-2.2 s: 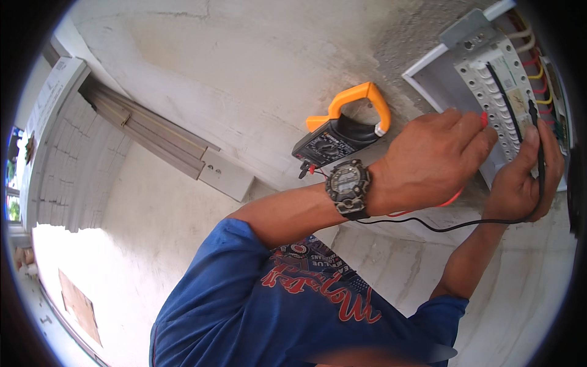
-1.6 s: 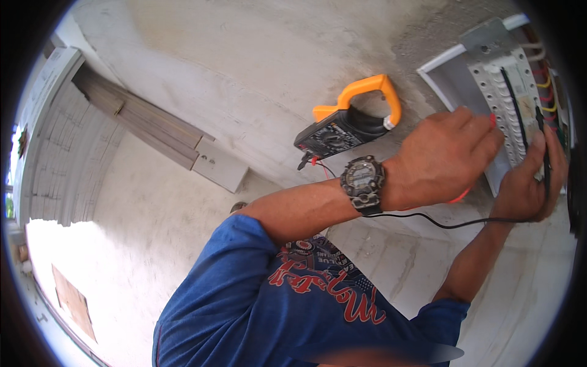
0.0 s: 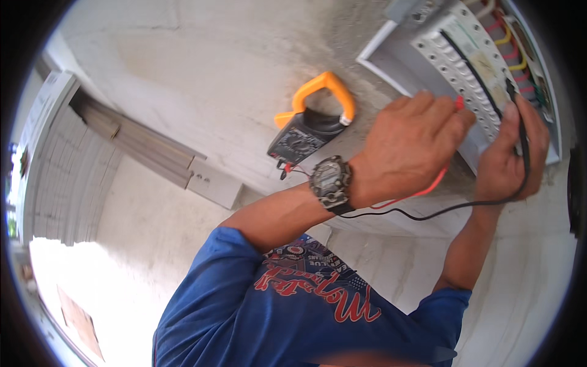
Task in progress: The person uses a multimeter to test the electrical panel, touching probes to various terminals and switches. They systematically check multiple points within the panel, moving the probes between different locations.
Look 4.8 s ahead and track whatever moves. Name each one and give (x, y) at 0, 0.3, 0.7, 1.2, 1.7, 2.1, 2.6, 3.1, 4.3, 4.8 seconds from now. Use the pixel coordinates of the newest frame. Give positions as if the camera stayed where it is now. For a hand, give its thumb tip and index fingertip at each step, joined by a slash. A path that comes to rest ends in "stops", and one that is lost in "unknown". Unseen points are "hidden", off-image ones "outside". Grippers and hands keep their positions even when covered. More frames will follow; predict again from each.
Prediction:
red test probe with lead: (460, 106) (462, 106) (453, 106) (431, 129) (427, 132) (439, 128) (449, 127) (458, 147) (419, 138) (421, 130)
black test probe with lead: (519, 117) (522, 117) (514, 117) (491, 117) (487, 120) (503, 119) (522, 115) (534, 107) (505, 137) (500, 116)
left hand: (443, 134)/(463, 117) (451, 138)/(468, 119) (440, 127)/(463, 115) (426, 118)/(451, 112) (429, 120)/(451, 111) (435, 122)/(455, 116) (442, 129)/(454, 118) (447, 131)/(456, 115) (425, 132)/(446, 124) (426, 125)/(446, 114)
right hand: (504, 102)/(511, 95) (511, 103)/(521, 96) (500, 98)/(510, 94) (481, 99)/(490, 92) (474, 96)/(490, 96) (486, 97)/(501, 96) (507, 98)/(512, 86) (516, 88)/(518, 76) (482, 110)/(502, 105) (477, 94)/(496, 87)

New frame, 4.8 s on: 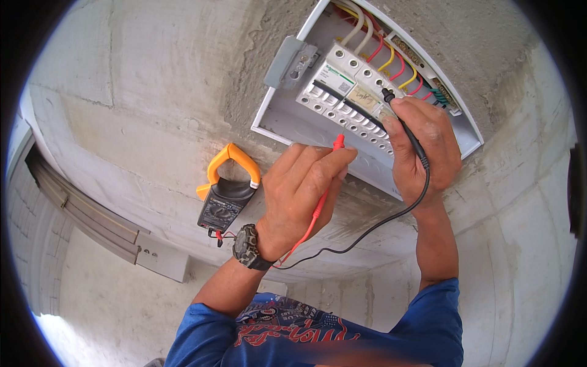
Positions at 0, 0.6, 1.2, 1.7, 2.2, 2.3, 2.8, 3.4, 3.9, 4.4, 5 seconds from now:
red test probe with lead: (329, 174) (337, 174) (354, 154) (333, 175) (329, 168) (329, 168) (328, 171) (328, 172) (317, 177) (315, 172) (345, 156)
black test probe with lead: (408, 130) (413, 125) (433, 92) (410, 130) (405, 136) (407, 134) (407, 134) (407, 130) (411, 133) (397, 125) (420, 101)
left hand: (336, 167)/(349, 150) (336, 164)/(348, 146) (349, 159)/(353, 142) (336, 161)/(349, 144) (334, 160)/(347, 140) (333, 159)/(346, 142) (334, 158)/(346, 142) (332, 157)/(345, 144) (331, 163)/(341, 147) (327, 157)/(334, 140) (343, 153)/(344, 134)
right hand: (380, 119)/(396, 103) (393, 113)/(402, 99) (420, 92)/(422, 81) (389, 113)/(397, 101) (380, 117)/(392, 106) (380, 116)/(394, 105) (379, 114)/(392, 105) (380, 111)/(393, 101) (380, 113)/(396, 101) (370, 112)/(383, 96) (404, 97)/(405, 80)

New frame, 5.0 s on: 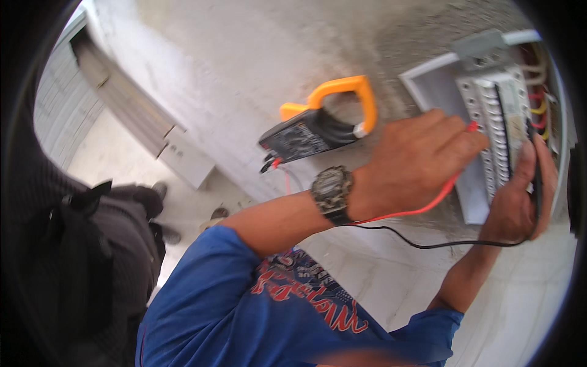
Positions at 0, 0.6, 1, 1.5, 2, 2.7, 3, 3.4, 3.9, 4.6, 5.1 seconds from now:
red test probe with lead: (463, 161) (436, 161) (438, 182) (442, 188) (445, 189) (446, 183) (449, 182) (456, 186) (445, 185) (439, 180) (448, 179)
black test probe with lead: (537, 161) (523, 195) (520, 208) (522, 202) (526, 201) (526, 201) (527, 199) (530, 196) (526, 200) (525, 194) (526, 194)
left hand: (459, 154)/(477, 142) (447, 153)/(470, 149) (445, 175)/(472, 173) (451, 182)/(476, 178) (448, 181)/(477, 178) (449, 172)/(473, 172) (449, 170)/(475, 170) (457, 171)/(480, 168) (451, 171)/(477, 170) (447, 166)/(470, 167) (451, 162)/(478, 161)
right hand: (527, 145)/(537, 136) (513, 160)/(530, 162) (513, 178)/(530, 183) (515, 169)/(530, 174) (517, 168)/(532, 174) (517, 169)/(533, 173) (517, 167)/(533, 171) (522, 166)/(532, 164) (520, 172)/(532, 172) (514, 161)/(530, 164) (518, 162)/(531, 164)

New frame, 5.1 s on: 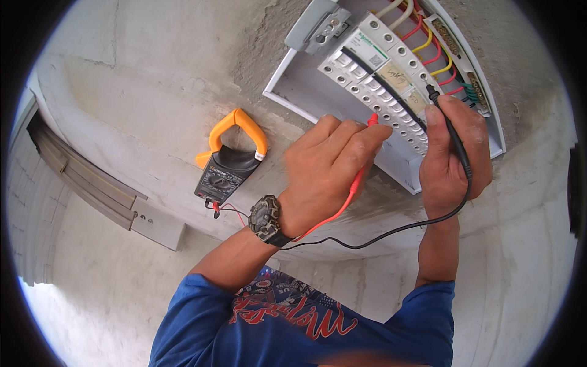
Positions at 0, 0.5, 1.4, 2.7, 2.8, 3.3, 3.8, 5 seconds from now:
red test probe with lead: (363, 161) (384, 144) (354, 161) (373, 141) (373, 139) (360, 151) (347, 151) (341, 151)
black test probe with lead: (453, 133) (467, 107) (450, 136) (465, 96) (462, 98) (452, 113) (442, 119) (442, 120)
left hand: (363, 144)/(384, 128) (379, 147)/(388, 126) (360, 146)/(379, 134) (373, 134)/(375, 121) (372, 135)/(374, 122) (356, 136)/(375, 120) (349, 136)/(371, 122) (349, 134)/(375, 119)
right hand: (429, 107)/(443, 100) (450, 100)/(458, 89) (423, 108)/(441, 102) (445, 86)/(449, 76) (444, 86)/(448, 77) (425, 91)/(437, 80) (414, 93)/(429, 86) (417, 94)/(432, 88)

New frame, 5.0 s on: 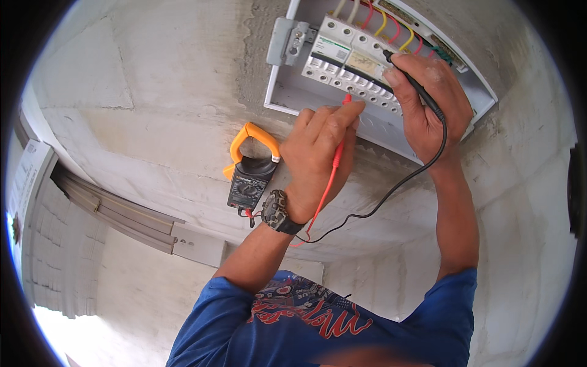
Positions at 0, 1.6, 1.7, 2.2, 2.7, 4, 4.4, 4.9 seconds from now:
red test probe with lead: (341, 139) (300, 238) (298, 237) (295, 235) hidden (250, 263) (217, 249) hidden
black test probe with lead: (417, 87) (285, 276) (283, 275) (279, 268) (283, 277) (302, 265) (353, 276) (424, 257)
left hand: (347, 123)/(361, 104) (298, 250)/(307, 236) (297, 249)/(304, 236) (295, 244)/(299, 234) (299, 255)/(303, 247) (273, 284)/(266, 272) (240, 271)/(230, 264) (255, 234)/(235, 226)
right hand: (389, 71)/(398, 61) (291, 271)/(294, 270) (289, 272)/(292, 271) (283, 266)/(288, 266) (285, 274)/(288, 273) (304, 273)/(301, 267) (340, 285)/(340, 273) (412, 264)/(408, 253)

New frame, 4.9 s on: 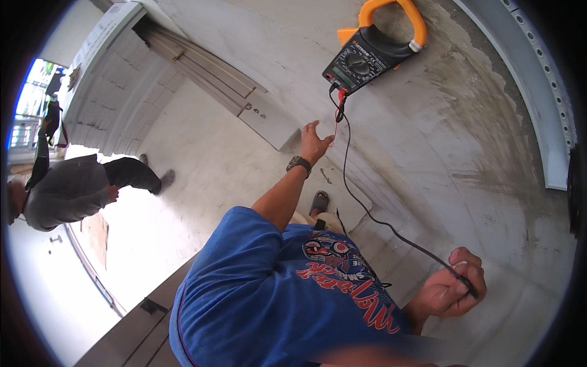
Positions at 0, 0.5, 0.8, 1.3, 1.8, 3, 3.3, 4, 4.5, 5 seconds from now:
red test probe with lead: hidden hidden hidden (350, 206) (358, 179) (291, 159) (291, 159) (291, 159) hidden hidden
black test probe with lead: (466, 284) (385, 230) (364, 210) (333, 208) (332, 191) (323, 174) (323, 174) (323, 174) hidden hidden
left hand: (332, 138)/(317, 120) (330, 160)/(337, 170) (349, 184)/(356, 189) (353, 171)/(362, 176) (297, 156)/(305, 158) (206, 266)/(201, 263) (176, 261)/(173, 260) (177, 254)/(175, 255) (181, 245)/(184, 246) (173, 245)/(181, 246)
right hand: (464, 287)/(469, 271) (399, 221)/(392, 223) (366, 201)/(362, 206) (352, 191)/(343, 190) (352, 182)/(341, 180) (353, 234)/(353, 240) (319, 236)/(322, 237) (275, 189)/(279, 190) (193, 180)/(198, 179) (178, 185)/(184, 184)

